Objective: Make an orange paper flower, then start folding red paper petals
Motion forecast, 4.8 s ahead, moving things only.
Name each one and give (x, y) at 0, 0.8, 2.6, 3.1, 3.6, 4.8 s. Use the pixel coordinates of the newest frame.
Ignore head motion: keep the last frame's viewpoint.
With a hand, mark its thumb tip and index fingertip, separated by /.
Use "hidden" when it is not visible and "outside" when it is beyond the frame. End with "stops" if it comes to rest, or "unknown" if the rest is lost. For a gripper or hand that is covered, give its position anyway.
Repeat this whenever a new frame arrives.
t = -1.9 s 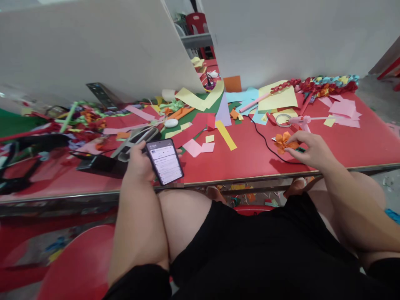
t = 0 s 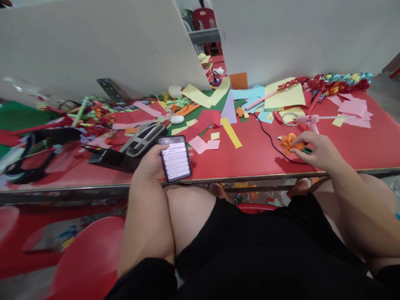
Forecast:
black smartphone: (175, 159) (173, 160) (162, 155) stops
orange paper flower: (290, 143) (289, 145) (288, 147) (282, 143) (257, 151) (257, 164)
left hand: (171, 146)/(185, 144) (169, 147)/(183, 144) (175, 135)/(161, 142) (199, 136)/(187, 132) (253, 155)/(249, 150) (257, 164)/(257, 159)
right hand: (294, 149)/(293, 146) (293, 150)/(292, 147) (293, 152)/(292, 149) (284, 149)/(287, 145) (258, 160)/(263, 154) (257, 171)/(256, 169)

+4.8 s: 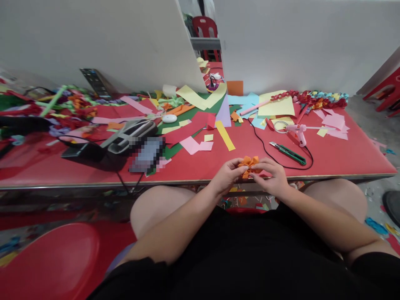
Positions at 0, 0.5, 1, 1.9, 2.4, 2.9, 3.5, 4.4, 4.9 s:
orange paper flower: (249, 167) (251, 164) (248, 165) (250, 166) (248, 165) (239, 162) (239, 169) (228, 166) (245, 175)
left hand: (249, 167)/(250, 162) (248, 164)/(248, 162) (247, 165)/(247, 156) (248, 166)/(248, 160) (245, 166)/(243, 158) (236, 164)/(234, 155) (236, 169)/(237, 161) (228, 163)/(227, 159) (245, 176)/(246, 169)
right hand: (249, 173)/(248, 171) (253, 170)/(254, 166) (250, 174)/(251, 166) (251, 178)/(250, 178) (285, 154)/(284, 160) unknown

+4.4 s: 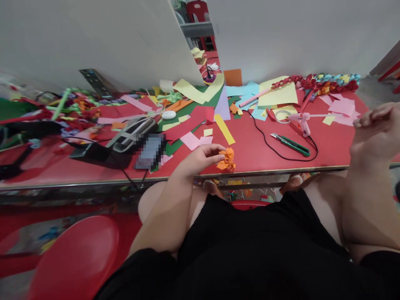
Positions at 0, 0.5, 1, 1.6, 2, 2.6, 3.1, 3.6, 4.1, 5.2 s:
orange paper flower: (227, 160) (244, 169) (244, 169) (245, 168) (238, 162) (237, 161) (248, 160) (251, 165) (250, 167) (250, 162)
left hand: (227, 158)/(226, 153) (244, 170)/(245, 163) (246, 171)/(246, 164) (244, 170)/(243, 164) (235, 163)/(235, 158) (234, 158)/(233, 153) (243, 158)/(239, 154) (246, 168)/(246, 154) (248, 170)/(249, 158) (246, 168)/(246, 152)
right hand: (388, 104)/(372, 122) (251, 175)/(252, 173) (260, 172)/(261, 176) (258, 171)/(260, 175) (283, 142)/(288, 149) (295, 141)/(292, 128) (250, 170)/(253, 163) (254, 170)/(253, 165) (253, 172)/(250, 169) (255, 170)/(254, 163)

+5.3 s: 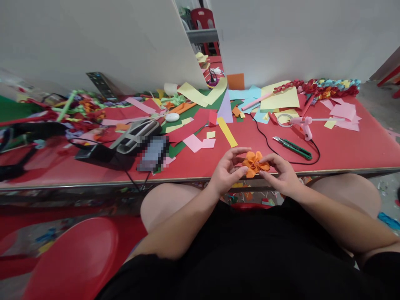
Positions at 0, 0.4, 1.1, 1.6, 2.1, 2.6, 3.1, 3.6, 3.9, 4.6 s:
left hand: (248, 169)/(248, 152) (252, 175)/(249, 152) (253, 171)/(251, 163) (251, 174)/(253, 165) (252, 170)/(250, 164) (252, 172)/(253, 166) (253, 172)/(255, 166) (252, 172)/(254, 165) (253, 173)/(255, 166) (248, 175)/(247, 151)

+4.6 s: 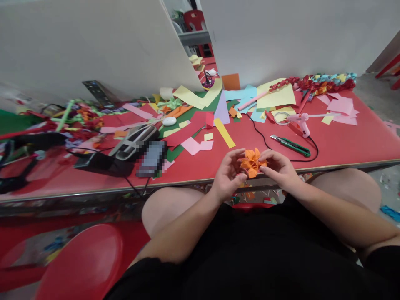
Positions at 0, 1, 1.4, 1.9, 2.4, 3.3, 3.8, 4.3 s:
orange paper flower: (251, 163) (252, 166) (256, 166) (268, 164) (264, 170) (261, 179) (255, 171) (264, 162)
left hand: (246, 175)/(244, 152) (255, 174)/(252, 164) (257, 177)/(252, 161) (247, 168)/(246, 160) (253, 171)/(256, 162) (253, 176)/(255, 174) (248, 165)/(252, 163) (256, 178)/(256, 170)
right hand: (259, 168)/(258, 163) (258, 170)/(258, 168) (260, 169)/(261, 168) (267, 162)/(259, 164) (261, 168)/(256, 170) (258, 180)/(260, 179) (253, 174)/(256, 172) (263, 162)/(258, 164)

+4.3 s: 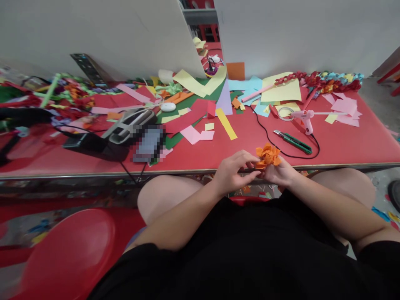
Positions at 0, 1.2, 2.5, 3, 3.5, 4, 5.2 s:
orange paper flower: (267, 157) (261, 160) (259, 159) (257, 161) (256, 162) hidden (257, 158)
left hand: (258, 172)/(259, 163) (252, 171)/(259, 169) (256, 168)/(258, 160) (255, 168)/(255, 165) (254, 171)/(255, 169) (252, 164)/(251, 160) (261, 167)/(251, 163)
right hand: (266, 156)/(260, 158) (261, 161)/(259, 162) (259, 159)/(259, 162) (256, 162)/(256, 162) (255, 164)/(255, 163) unknown

